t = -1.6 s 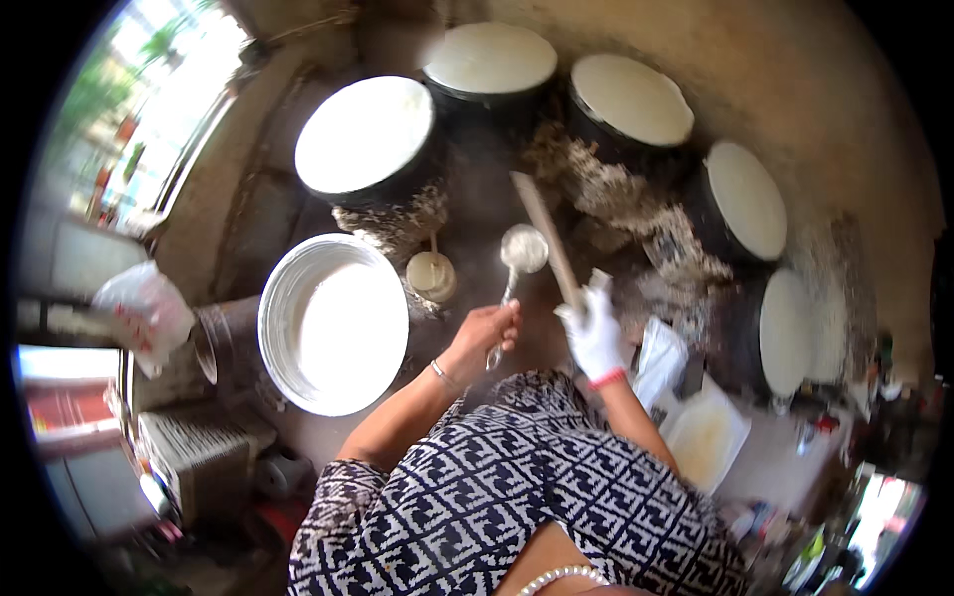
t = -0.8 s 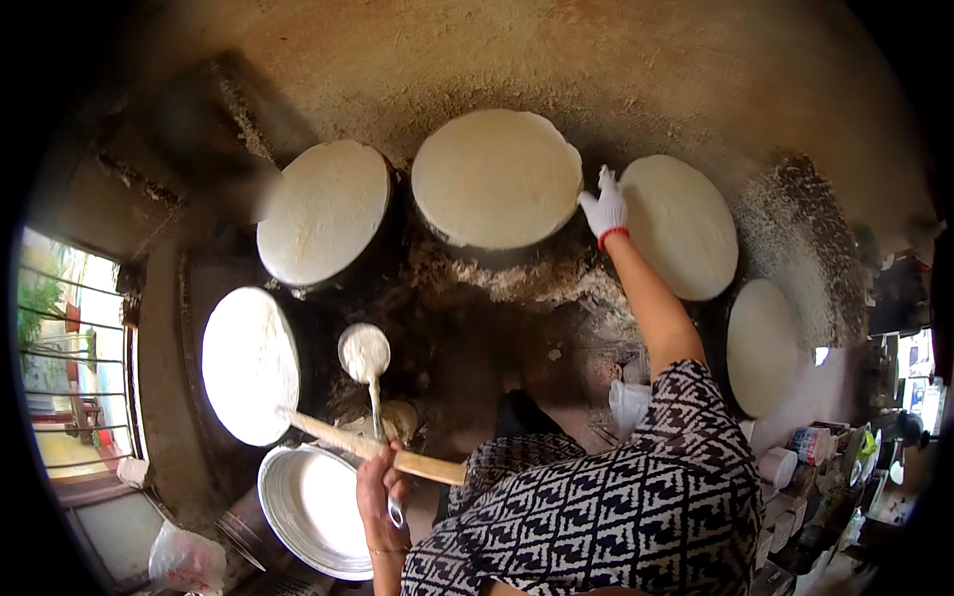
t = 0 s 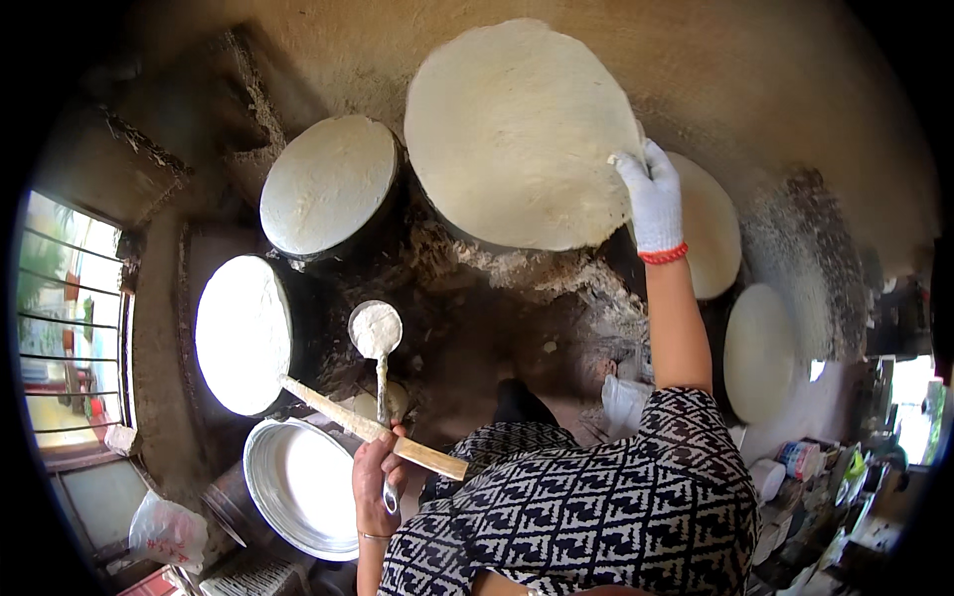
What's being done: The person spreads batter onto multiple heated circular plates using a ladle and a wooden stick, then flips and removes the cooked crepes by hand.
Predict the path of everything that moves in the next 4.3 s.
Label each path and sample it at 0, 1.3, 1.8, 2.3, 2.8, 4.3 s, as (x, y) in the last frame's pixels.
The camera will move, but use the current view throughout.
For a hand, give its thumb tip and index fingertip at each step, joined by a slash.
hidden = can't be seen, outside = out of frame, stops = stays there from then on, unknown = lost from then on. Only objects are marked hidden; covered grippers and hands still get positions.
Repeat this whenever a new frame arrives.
metal ladle: (382, 380) (464, 432) (364, 457) (270, 475) (295, 484) (165, 543)
flat wooden spreading stick: (373, 429) (425, 482) (359, 495) (292, 434) (307, 467) (175, 480)
thin round crepe: (520, 137) (667, 463) (646, 456) stops
left hand: (385, 433)/(393, 424) (423, 487)/(438, 479) (378, 491)/(385, 491) (284, 485)/(290, 489) (306, 494)/(308, 494) (189, 566)/(190, 556)
right hand: (618, 156)/(614, 145) (617, 463)/(630, 450) (405, 526)/(383, 497) (344, 460)/(340, 455) (320, 474)/(312, 468) (212, 488)/(208, 490)

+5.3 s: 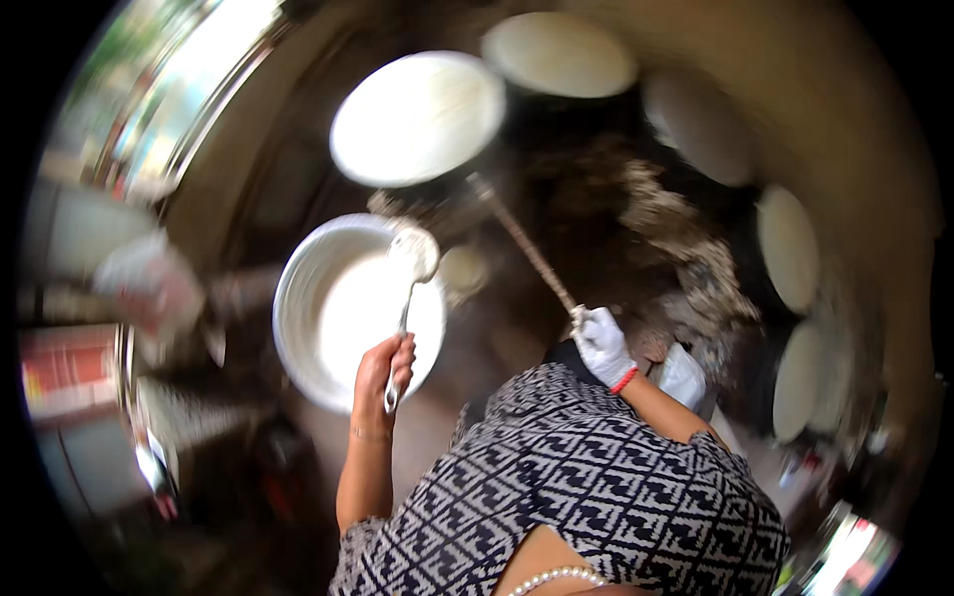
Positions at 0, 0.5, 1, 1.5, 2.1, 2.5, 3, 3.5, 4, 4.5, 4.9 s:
metal ladle: (407, 302) (722, 141) (726, 123) (710, 113) (703, 53) (642, 84) (589, 162) (566, 170) (555, 201) (580, 221) (594, 224)
flat wooden spreading stick: (531, 250) (724, 191) (746, 164) (734, 155) (732, 146) (738, 146) (719, 128) (699, 137) (718, 112) (707, 135) (688, 121)
left hand: (397, 336)/(408, 341) (703, 146)/(712, 157) (719, 132)/(715, 138) (702, 119)/(696, 120) (688, 58)/(688, 66) (628, 89)/(625, 101) (574, 177)/(575, 187) (553, 189)/(554, 198) (548, 228)/(551, 236) (578, 250)/(582, 259) (597, 255)/(600, 263)
right hand: (579, 332)/(578, 322) (722, 259)/(723, 256) (738, 211)/(743, 203) (726, 189)/(727, 181) (712, 169)/(724, 161) (719, 166)/(724, 161) (710, 154)/(712, 146) (691, 160)/(692, 151) (725, 147)/(723, 141) (721, 166)/(719, 162) (716, 156)/(714, 157)

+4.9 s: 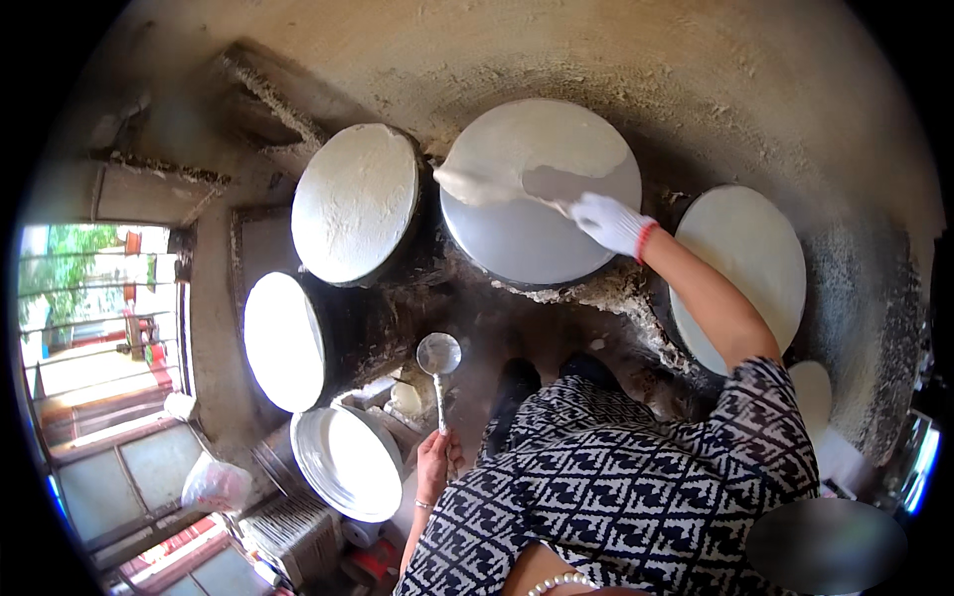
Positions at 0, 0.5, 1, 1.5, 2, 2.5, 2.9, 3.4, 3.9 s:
metal ladle: (440, 393) (446, 407) (408, 389) (390, 369) (367, 397) (390, 397) (418, 406) (453, 382) (462, 366)
flat wooden spreading stick: (519, 194) (546, 220) (582, 219) (456, 229) (484, 235) (521, 251) (525, 260) (599, 220) (610, 153)
left hand: (444, 430)/(453, 432) (453, 440)/(462, 441) (414, 436)/(424, 432) (386, 395)/(398, 398) (362, 427)/(373, 426) (384, 427)/(396, 427) (413, 437)/(425, 436) (451, 430)/(460, 427) (460, 417)/(469, 414)
right hand: (578, 220)/(579, 219) (624, 223)/(625, 220) (631, 280)/(636, 275) (449, 278)/(449, 288) (479, 299)/(483, 286) (527, 321)/(532, 300) (557, 323)/(555, 300) (629, 287)/(629, 261) (632, 219)/(637, 191)

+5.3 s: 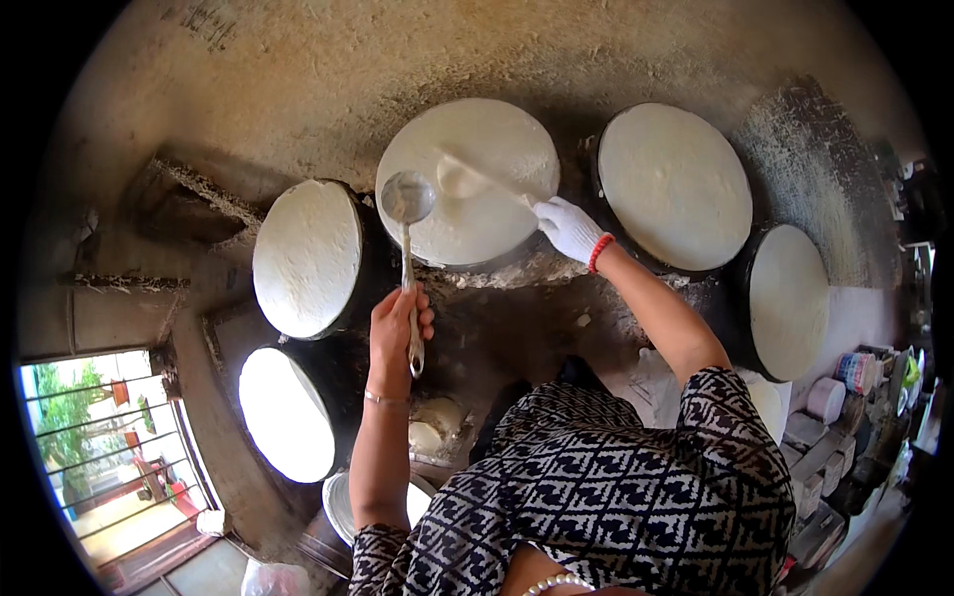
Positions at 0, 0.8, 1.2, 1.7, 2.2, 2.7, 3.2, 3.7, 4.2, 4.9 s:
metal ladle: (408, 261) (417, 254) (411, 377) (460, 468) (430, 514) (368, 579) (359, 572) (328, 537) (476, 528) (511, 446)
flat wooden spreading stick: (493, 180) (516, 195) (460, 226) (474, 236) (396, 511) (388, 595) (378, 587) (337, 555) (456, 549) (496, 509)
thin round crepe: (286, 414) (286, 414) (286, 414) (286, 414) (286, 414) (286, 414) (282, 428) (368, 469) (827, 412) (768, 314)
left hand: (412, 286)/(424, 289) (409, 290)/(435, 277) (418, 425)/(436, 412) (477, 482)/(485, 479) (445, 518)/(457, 518) (399, 593)/(395, 583) (379, 585)/(380, 576) (344, 559)/(347, 552) (449, 550)/(466, 548) (491, 530)/(511, 506)
right hand: (544, 217)/(540, 210) (544, 251)/(538, 234) (526, 250)/(522, 247) (518, 252)/(509, 244) (449, 518)/(433, 490) (341, 406)/(340, 396) (280, 377)/(274, 362) (422, 450)/(424, 431) (851, 437)/(854, 427) (734, 333)/(736, 313)

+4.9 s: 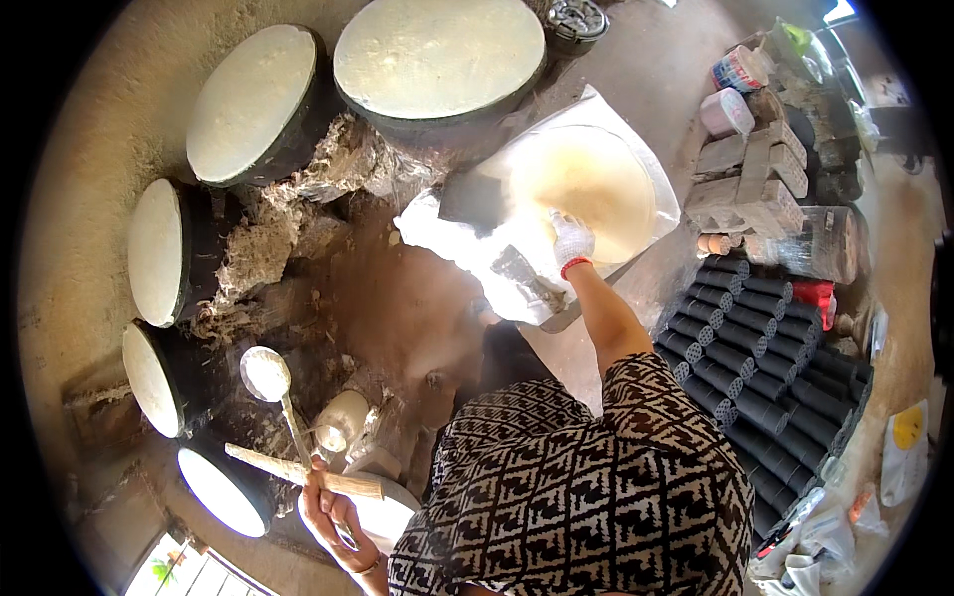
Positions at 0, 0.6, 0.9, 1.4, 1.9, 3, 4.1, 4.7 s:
metal ladle: (292, 422) (295, 499) (318, 576) (365, 554) (337, 589) outside (223, 586) (175, 515)
flat wooden spreading stick: (304, 472) (323, 513) (279, 559) (342, 529) (320, 553) outside (187, 460) (171, 481)
thin round crepe: (583, 194) (399, 386) hidden hidden hidden hidden hidden hidden
left hand: (306, 489)/(318, 469) (323, 512)/(326, 505) (333, 574)/(340, 573) (381, 560)/(384, 558) outside outside outside/(237, 592) (182, 515)/(188, 516)
right hand: (563, 230)/(555, 211) (334, 501)/(292, 480) (322, 544)/(313, 546) (350, 525)/(346, 525) (329, 552)/(326, 554) outside (206, 457)/(205, 457) (184, 471)/(184, 467)

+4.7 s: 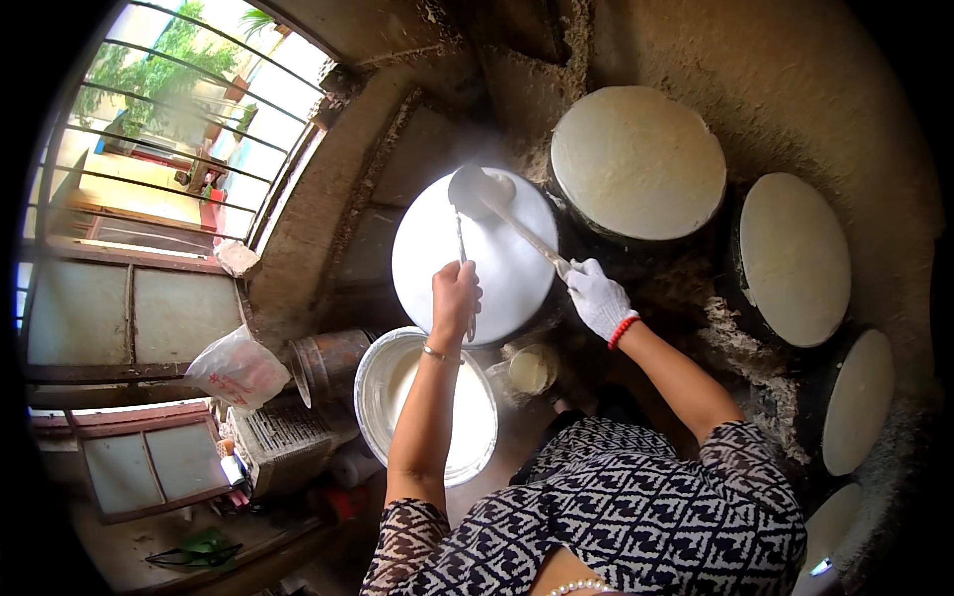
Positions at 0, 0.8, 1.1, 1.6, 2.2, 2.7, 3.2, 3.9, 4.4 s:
metal ladle: (462, 241) (368, 248) (353, 284) (393, 405) (400, 437) (401, 440) (435, 460) (458, 454) (424, 473)
flat wooden spreading stick: (526, 234) (521, 213) (491, 212) (464, 216) (467, 203) (439, 239) (462, 292) (476, 260) (420, 300)
left hand: (474, 264)/(477, 276) (373, 297)/(388, 291) (358, 332)/(375, 320) (393, 442)/(406, 435) (407, 474)/(416, 467) (409, 474)/(419, 462) (441, 471)/(448, 470) (461, 471)/(469, 470) (431, 488)/(439, 487)
right hand: (568, 284)/(571, 279) (530, 281)/(530, 272) (510, 274)/(511, 268) (507, 257)/(505, 253) (497, 265)/(495, 260) (502, 254)/(492, 252) (527, 272)/(511, 275) (547, 246)/(541, 247) (478, 351)/(487, 353)

